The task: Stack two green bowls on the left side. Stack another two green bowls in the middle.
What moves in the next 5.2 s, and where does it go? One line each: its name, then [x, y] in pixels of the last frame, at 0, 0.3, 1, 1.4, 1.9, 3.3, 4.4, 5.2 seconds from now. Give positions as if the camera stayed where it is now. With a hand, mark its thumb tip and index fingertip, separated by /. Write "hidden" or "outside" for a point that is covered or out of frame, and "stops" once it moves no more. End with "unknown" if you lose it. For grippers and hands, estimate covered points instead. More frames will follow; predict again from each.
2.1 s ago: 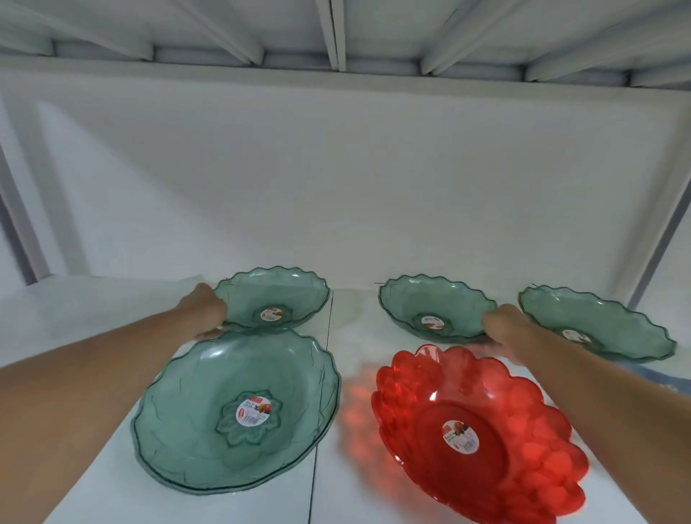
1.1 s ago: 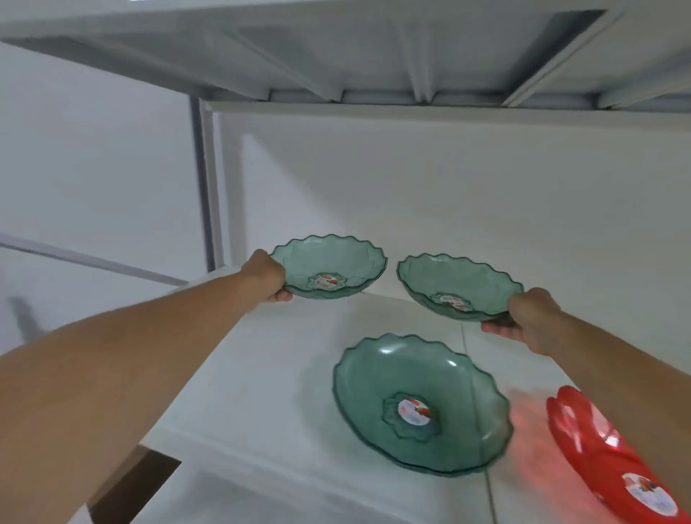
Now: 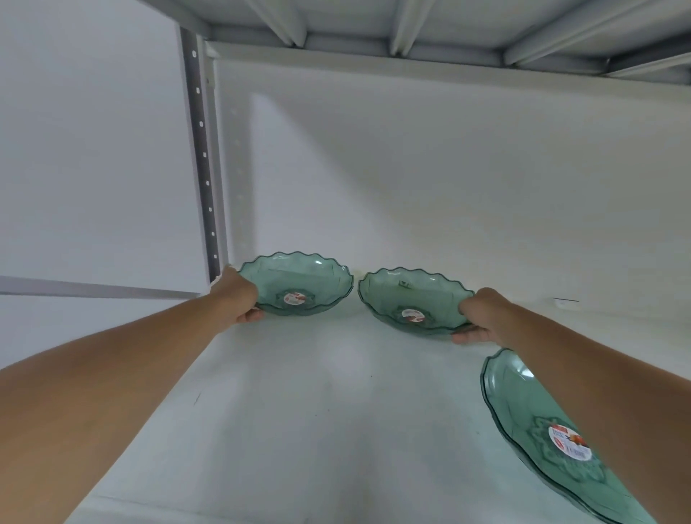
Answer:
green scalloped bowl: [551, 438] [551, 438] [551, 438] [551, 438] [551, 438] outside [665, 282] [512, 297]
left hand: [246, 288]/[247, 274] [285, 248]/[265, 228] [462, 297]/[428, 266] [577, 428]/[525, 392] [529, 429]/[466, 404] outside [634, 303]/[624, 295] [444, 318]/[456, 318]
right hand: [461, 319]/[461, 322] [453, 283]/[465, 272] [602, 334]/[593, 314] outside outside outside outside outside

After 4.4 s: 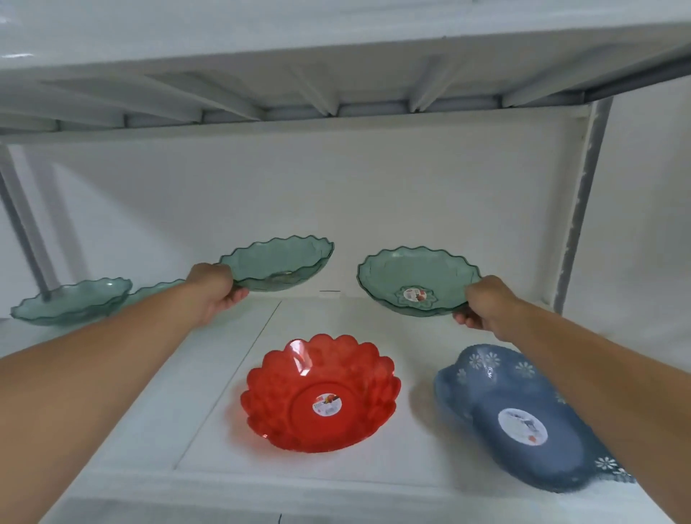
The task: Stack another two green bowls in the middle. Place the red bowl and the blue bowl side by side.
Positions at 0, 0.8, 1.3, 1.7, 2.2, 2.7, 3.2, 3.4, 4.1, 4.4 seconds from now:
green scalloped bowl: [276, 264] [137, 286] [68, 278] [69, 272] [91, 298] [77, 297] stops
green scalloped bowl: [419, 281] [293, 275] [190, 280] [169, 282] [176, 300] [163, 299] stops
left hand: [226, 280]/[239, 277] [53, 304]/[77, 304] outside/[8, 293] outside/[15, 283] [12, 297]/[21, 304] [40, 268]/[52, 259] [57, 285]/[78, 271] [50, 300]/[73, 288] [166, 337]/[189, 323] [248, 345]/[265, 336]
right hand: [472, 300]/[456, 306] [331, 294]/[325, 293] [221, 295]/[210, 296] [192, 295]/[184, 297] [201, 305]/[198, 309] [159, 285]/[191, 276] [121, 309]/[166, 298] [130, 326]/[176, 310] [244, 388]/[277, 376] [366, 436]/[410, 416]

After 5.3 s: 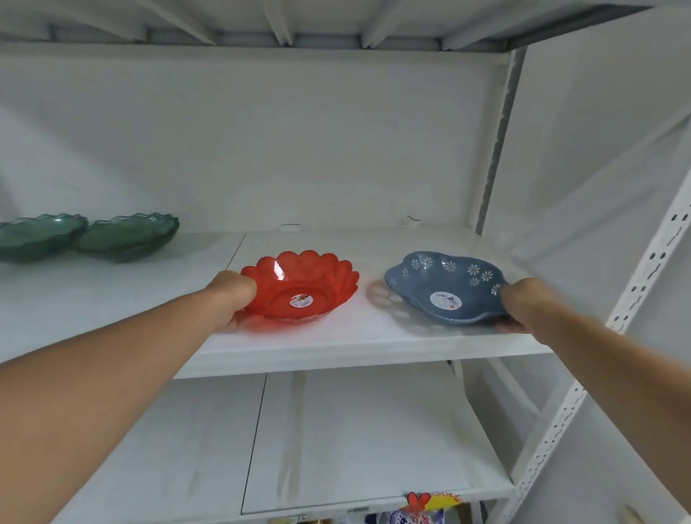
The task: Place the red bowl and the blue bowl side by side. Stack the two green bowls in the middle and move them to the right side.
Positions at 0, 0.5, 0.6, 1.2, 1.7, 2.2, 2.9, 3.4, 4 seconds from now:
red scalloped bowl: [299, 286] [280, 250] [271, 252] [70, 277] outside outside outside stops
blue bowl with white flowers: [448, 287] [411, 260] [401, 260] [296, 258] [221, 273] [158, 280] [125, 301] [107, 303] [107, 303]
left hand: [241, 293]/[244, 296] [226, 263]/[234, 261] [215, 264]/[225, 262] outside/[11, 294] outside outside outside outside outside
right hand: [504, 292]/[504, 308] [465, 268]/[458, 271] [455, 267]/[448, 270] [322, 275]/[315, 279] [216, 286]/[213, 291] [149, 287]/[143, 291] [104, 309]/[105, 317] [4, 244]/[76, 242] [108, 227]/[138, 234]

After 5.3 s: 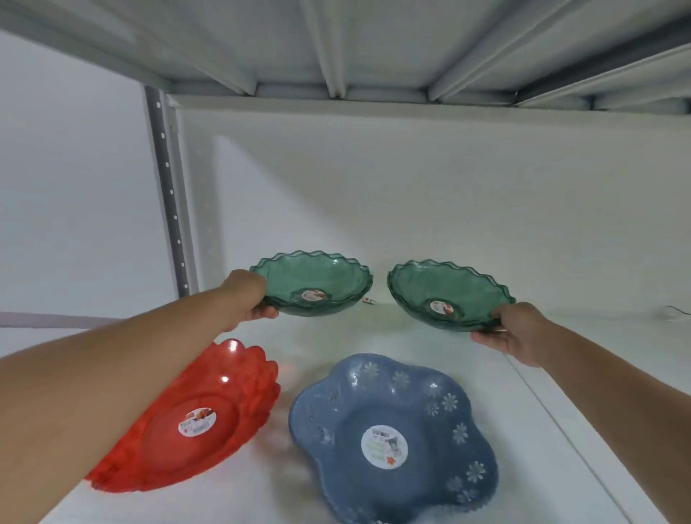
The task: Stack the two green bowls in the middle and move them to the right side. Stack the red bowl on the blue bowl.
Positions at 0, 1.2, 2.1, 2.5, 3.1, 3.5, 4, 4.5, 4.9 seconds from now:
green scalloped bowl: [312, 286] [523, 308] [598, 324] stops
green scalloped bowl: [449, 298] outside outside outside stops
green scalloped bowl: [312, 281] [523, 302] [598, 320] stops
green scalloped bowl: [449, 293] outside outside outside stops
left hand: [257, 290]/[272, 294] [490, 315]/[491, 314] [572, 334]/[560, 337] [632, 305]/[584, 284] outside outside outside/[564, 502] outside/[267, 450] [123, 499]/[120, 441]
right hand: [495, 321]/[481, 315] outside outside outside outside outside outside [577, 489]/[546, 430] [504, 434]/[493, 400]

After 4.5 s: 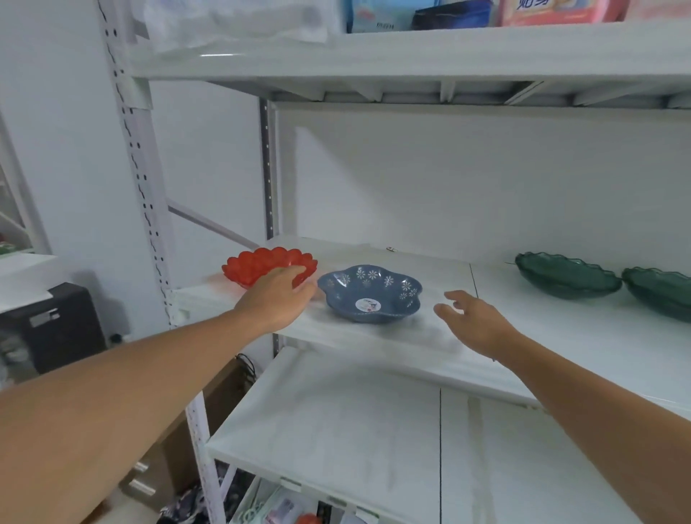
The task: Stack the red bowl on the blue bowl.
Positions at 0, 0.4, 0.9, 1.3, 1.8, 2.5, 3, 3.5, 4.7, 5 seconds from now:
red scalloped bowl: [268, 266] [268, 266] [268, 266] [271, 269] [312, 254] [501, 289] [553, 294] [619, 318] [638, 332] [638, 332]
blue bowl with white flowers: [369, 294] [369, 294] [369, 294] [368, 293] [418, 277] [672, 337] outside outside outside outside
left hand: [310, 280]/[304, 266] [256, 256]/[252, 250] [227, 255]/[216, 255] [235, 274]/[242, 277] [279, 255]/[287, 258] [457, 293]/[468, 296] [504, 295]/[517, 299] [562, 321]/[573, 323] [575, 272]/[548, 280] [567, 276]/[519, 275]
right hand: [438, 302]/[446, 291] [418, 286]/[428, 281] [415, 288]/[422, 307] [416, 310]/[415, 324] [479, 313]/[464, 315] outside outside outside outside outside/[681, 296]

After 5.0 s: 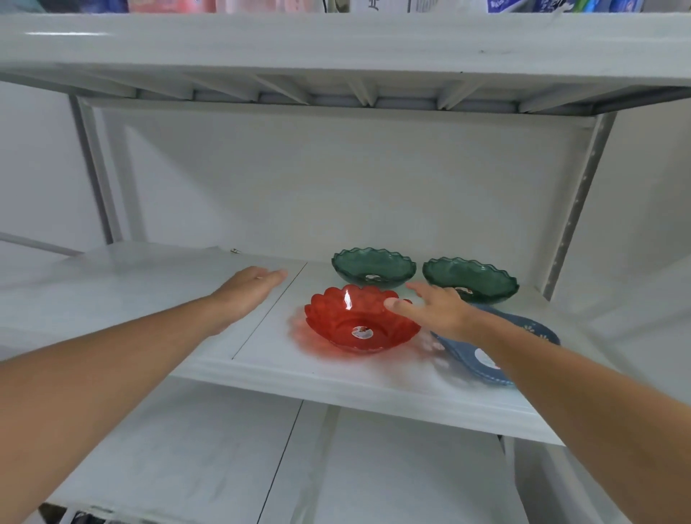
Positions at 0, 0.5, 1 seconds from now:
red scalloped bowl: [362, 319] [359, 318] [424, 276]
left hand: [287, 269]/[273, 270] [331, 348]/[325, 307] [396, 302]/[393, 265]
right hand: [388, 301]/[405, 282] [383, 353]/[389, 298] [447, 310]/[451, 279]

